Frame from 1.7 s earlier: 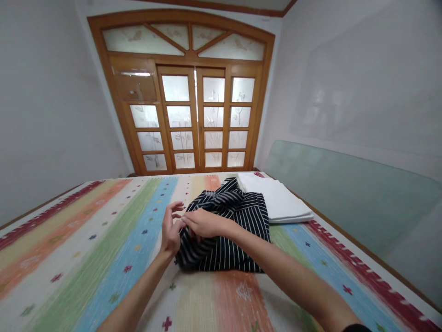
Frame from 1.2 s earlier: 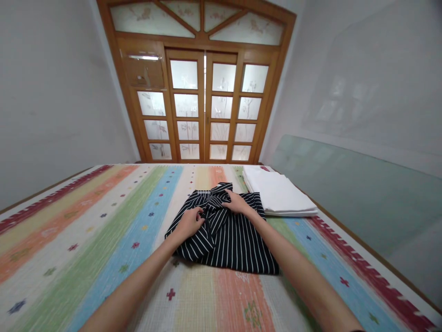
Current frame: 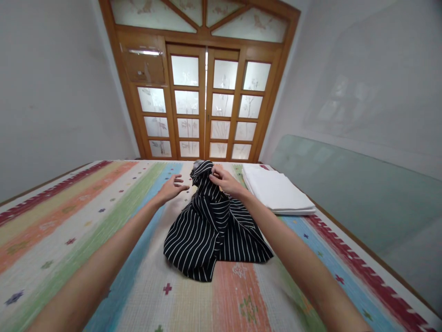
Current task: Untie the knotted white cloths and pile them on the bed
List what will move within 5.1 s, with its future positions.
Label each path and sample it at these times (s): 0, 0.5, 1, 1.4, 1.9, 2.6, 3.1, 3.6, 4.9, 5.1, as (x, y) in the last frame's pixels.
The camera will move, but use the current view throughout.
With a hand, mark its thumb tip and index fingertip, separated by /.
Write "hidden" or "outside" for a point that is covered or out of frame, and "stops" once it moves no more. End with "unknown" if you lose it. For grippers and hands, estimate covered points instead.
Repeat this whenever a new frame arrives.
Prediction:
black shirt with white stripes: (213, 226) (205, 164) (197, 188) (199, 202) (198, 201) (199, 200) (199, 200) (199, 202) (203, 204) (201, 206)
left hand: (190, 186)/(186, 178) (173, 100)/(172, 109) (177, 161)/(172, 168) (184, 209)/(191, 204) (197, 216)/(197, 217) (198, 216)/(203, 211) (195, 213)/(200, 211) (198, 213)/(200, 212) (179, 191)/(177, 192) (183, 192)/(179, 200)
right hand: (207, 175)/(214, 178) (226, 113)/(230, 118) (218, 167)/(217, 171) (214, 209)/(206, 206) (207, 211)/(202, 212) (206, 210)/(206, 214) (202, 211)/(204, 214) (204, 211)/(204, 212) (232, 175)/(234, 185) (237, 170)/(229, 188)

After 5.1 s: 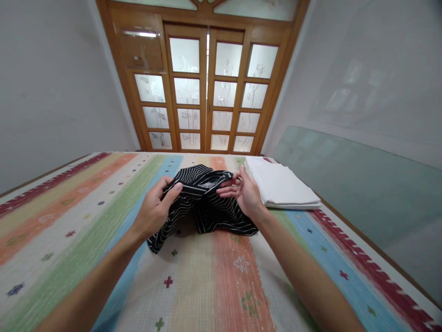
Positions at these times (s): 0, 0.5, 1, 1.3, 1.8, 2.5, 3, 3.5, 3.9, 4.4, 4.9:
black shirt with white stripes: (202, 201) (198, 198) (194, 206) (195, 206) (195, 205) (196, 207) (197, 208) (200, 199) (199, 202) (196, 226) (196, 231)
left hand: (182, 186)/(177, 194) (192, 190)/(189, 198) (196, 197)/(196, 186) (200, 196)/(198, 194) (200, 197)/(203, 196) (203, 201)/(207, 195) (204, 205)/(206, 203) (183, 184)/(182, 184) (172, 179)/(172, 180) (185, 199)/(184, 206) (190, 209)/(186, 218)
right hand: (241, 163)/(231, 182) (205, 186)/(207, 199) (205, 182)/(209, 192) (202, 188)/(203, 200) (203, 192)/(206, 199) (204, 196)/(210, 201) (204, 200)/(212, 205) (238, 167)/(241, 173) (251, 153)/(249, 161) (203, 192)/(207, 206) (202, 199)/(212, 209)

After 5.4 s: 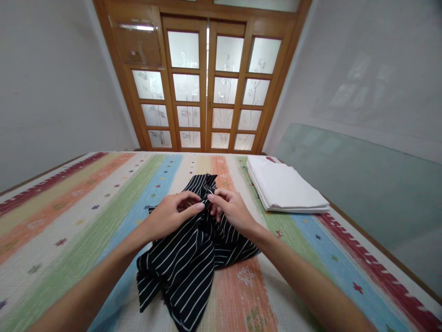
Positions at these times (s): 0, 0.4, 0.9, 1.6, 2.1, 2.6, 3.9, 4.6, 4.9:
black shirt with white stripes: (195, 243) (197, 242) (196, 242) (197, 242) (195, 239) (192, 223) (190, 237) stops
left hand: (202, 205)/(203, 205) (211, 206)/(212, 214) (210, 212)/(214, 214) (212, 216)/(212, 217) (181, 205)/(184, 204) (134, 179)/(145, 178) (198, 212)/(199, 214) (207, 215)/(213, 219) (205, 212)/(214, 214)
right hand: (208, 196)/(211, 205) (208, 198)/(213, 208) (209, 204)/(214, 211) (209, 205)/(216, 212) (241, 179)/(244, 185) (247, 159)/(244, 168) (203, 205)/(211, 221) (203, 211)/(210, 219) (205, 214)/(214, 222)

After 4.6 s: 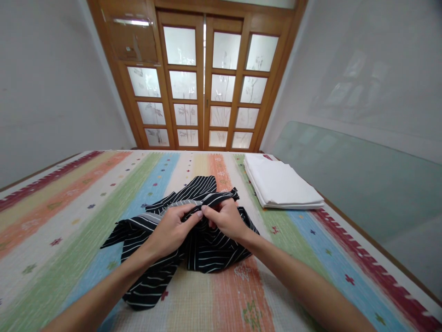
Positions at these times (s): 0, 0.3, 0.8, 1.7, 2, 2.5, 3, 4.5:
left hand: (204, 212)/(210, 215) (201, 208)/(211, 211) (204, 215)/(210, 215) (202, 225)/(201, 229) (202, 222)/(199, 226) (203, 220)/(206, 230) (199, 215)/(204, 228) (195, 216)/(199, 215)
right hand: (200, 208)/(207, 215) (202, 210)/(211, 219) (203, 217)/(212, 223) (201, 212)/(211, 230) (201, 210)/(211, 228) (201, 210)/(209, 227) (201, 208)/(210, 225) (201, 214)/(204, 216)

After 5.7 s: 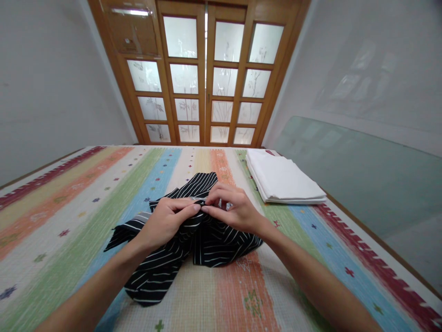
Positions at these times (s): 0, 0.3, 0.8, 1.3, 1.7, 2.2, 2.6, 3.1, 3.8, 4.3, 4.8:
black shirt with white stripes: (188, 232) (189, 232) (192, 232) (194, 224) (187, 230) (189, 231) (189, 233) (190, 233) (192, 233) (192, 235) (192, 223)
left hand: (201, 207)/(201, 220) (203, 207)/(207, 207) (197, 205)/(198, 200) (171, 218)/(164, 215) (171, 207)/(181, 203) (193, 205)/(196, 203) (196, 209)/(199, 211) (200, 206)/(198, 206) (201, 201)/(206, 201) (203, 207)/(209, 207) (174, 179)/(176, 184)
right hand: (204, 208)/(209, 210) (204, 207)/(209, 209) (211, 199)/(215, 199) (232, 175)/(237, 177) (204, 200)/(203, 200) (200, 211)/(202, 213) (195, 202)/(202, 212) (201, 200)/(207, 205) (204, 201)/(211, 207) (206, 207)/(213, 209) (239, 168)/(244, 172)

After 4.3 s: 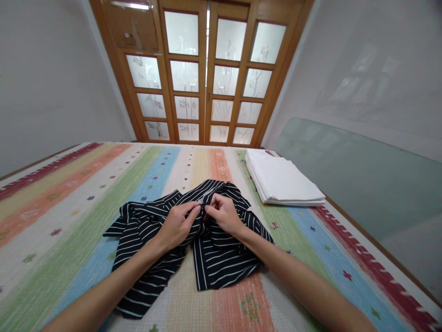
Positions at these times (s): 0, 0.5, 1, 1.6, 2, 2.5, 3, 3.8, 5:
black shirt with white stripes: (189, 236) (190, 224) (186, 229) (187, 247) (187, 247) (187, 245) (185, 245) (187, 246) (184, 239)
left hand: (201, 208)/(207, 208) (171, 179)/(174, 184) (154, 176)/(153, 183) (175, 230)/(166, 238) (195, 209)/(193, 212) (203, 204)/(204, 210) (205, 204)/(210, 208) (208, 209)/(214, 209) (176, 192)/(180, 200)
right hand: (204, 207)/(211, 210) (239, 168)/(244, 172) (237, 156)/(240, 165) (197, 200)/(203, 209) (205, 198)/(207, 202) (205, 199)/(207, 205) (207, 202)/(208, 208) (209, 205)/(219, 210) (204, 195)/(210, 206)

